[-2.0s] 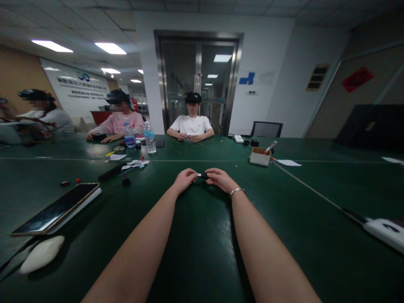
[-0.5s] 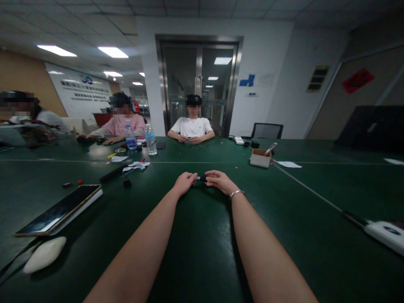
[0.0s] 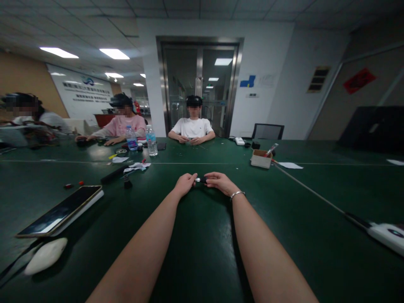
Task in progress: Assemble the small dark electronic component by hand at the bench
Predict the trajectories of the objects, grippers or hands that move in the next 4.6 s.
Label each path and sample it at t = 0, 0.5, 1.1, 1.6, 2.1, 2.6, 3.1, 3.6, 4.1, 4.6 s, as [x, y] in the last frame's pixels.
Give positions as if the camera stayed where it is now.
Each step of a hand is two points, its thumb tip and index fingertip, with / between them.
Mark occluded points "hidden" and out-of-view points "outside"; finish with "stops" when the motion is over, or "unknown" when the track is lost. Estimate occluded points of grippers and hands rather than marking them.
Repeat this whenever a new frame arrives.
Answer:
left hand: [197, 173]/[195, 183] [197, 173]/[197, 182] [199, 177]/[198, 174] [199, 175]/[197, 180] [199, 173]/[197, 183] [199, 173]/[195, 185] [199, 174]/[197, 181] [200, 177]/[198, 176] stops

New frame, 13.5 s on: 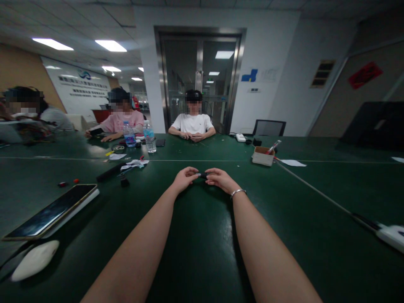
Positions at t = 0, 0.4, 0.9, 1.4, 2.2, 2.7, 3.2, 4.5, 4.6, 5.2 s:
small black switch block: [205, 176] [204, 176] [204, 177] [204, 177] [202, 177] [202, 178] [199, 180] [199, 180] [200, 180] [214, 178]
black and silver cylindrical button head: [199, 175] [199, 175] [200, 175] [199, 175] [198, 175] [197, 176] [194, 177] [193, 178] [193, 179] [190, 175]
left hand: [200, 175]/[199, 173] [200, 175]/[199, 174] [200, 175]/[200, 173] [199, 174]/[198, 172] [198, 173]/[197, 175] [197, 172]/[193, 179] [194, 172]/[190, 182] [193, 171]/[190, 181] [192, 171]/[190, 181] [189, 168]/[188, 179]
right hand: [207, 177]/[206, 172] [207, 177]/[206, 172] [207, 176]/[207, 173] [205, 178]/[206, 173] [200, 180]/[200, 175] [197, 183]/[197, 177] [197, 184]/[197, 178] [194, 184]/[194, 178] [195, 182]/[195, 180] [211, 181]/[214, 178]

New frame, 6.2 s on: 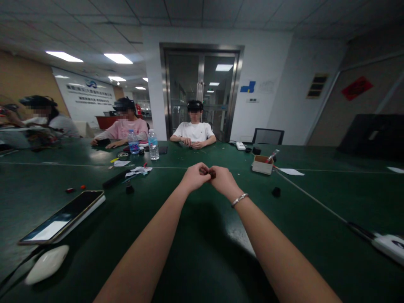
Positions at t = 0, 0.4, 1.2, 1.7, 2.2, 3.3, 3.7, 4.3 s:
black and silver cylindrical button head: [210, 173] [255, 167] hidden hidden [198, 180] [200, 184] stops
left hand: [210, 177]/[209, 173] [172, 164]/[166, 160] [168, 182]/[173, 177] [200, 186]/[199, 182] [197, 177]/[196, 174] [197, 177]/[197, 186] [196, 177]/[196, 186] [198, 180]/[198, 181]
right hand: [208, 180]/[207, 176] [251, 172]/[252, 168] [277, 188]/[280, 188] [281, 183]/[298, 180] [198, 180]/[198, 183] [204, 185]/[204, 179] [203, 185]/[203, 179] [204, 179]/[205, 183]

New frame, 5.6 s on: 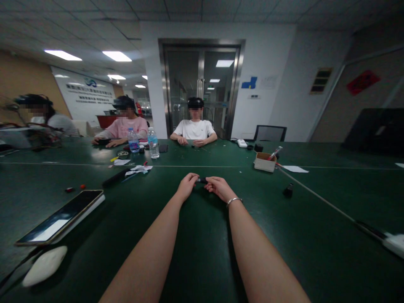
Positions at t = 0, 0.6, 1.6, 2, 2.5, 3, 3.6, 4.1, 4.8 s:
right hand: [205, 179]/[205, 181] [205, 179]/[205, 181] [205, 179]/[205, 181] [205, 179]/[206, 181] [205, 184]/[206, 173] stops

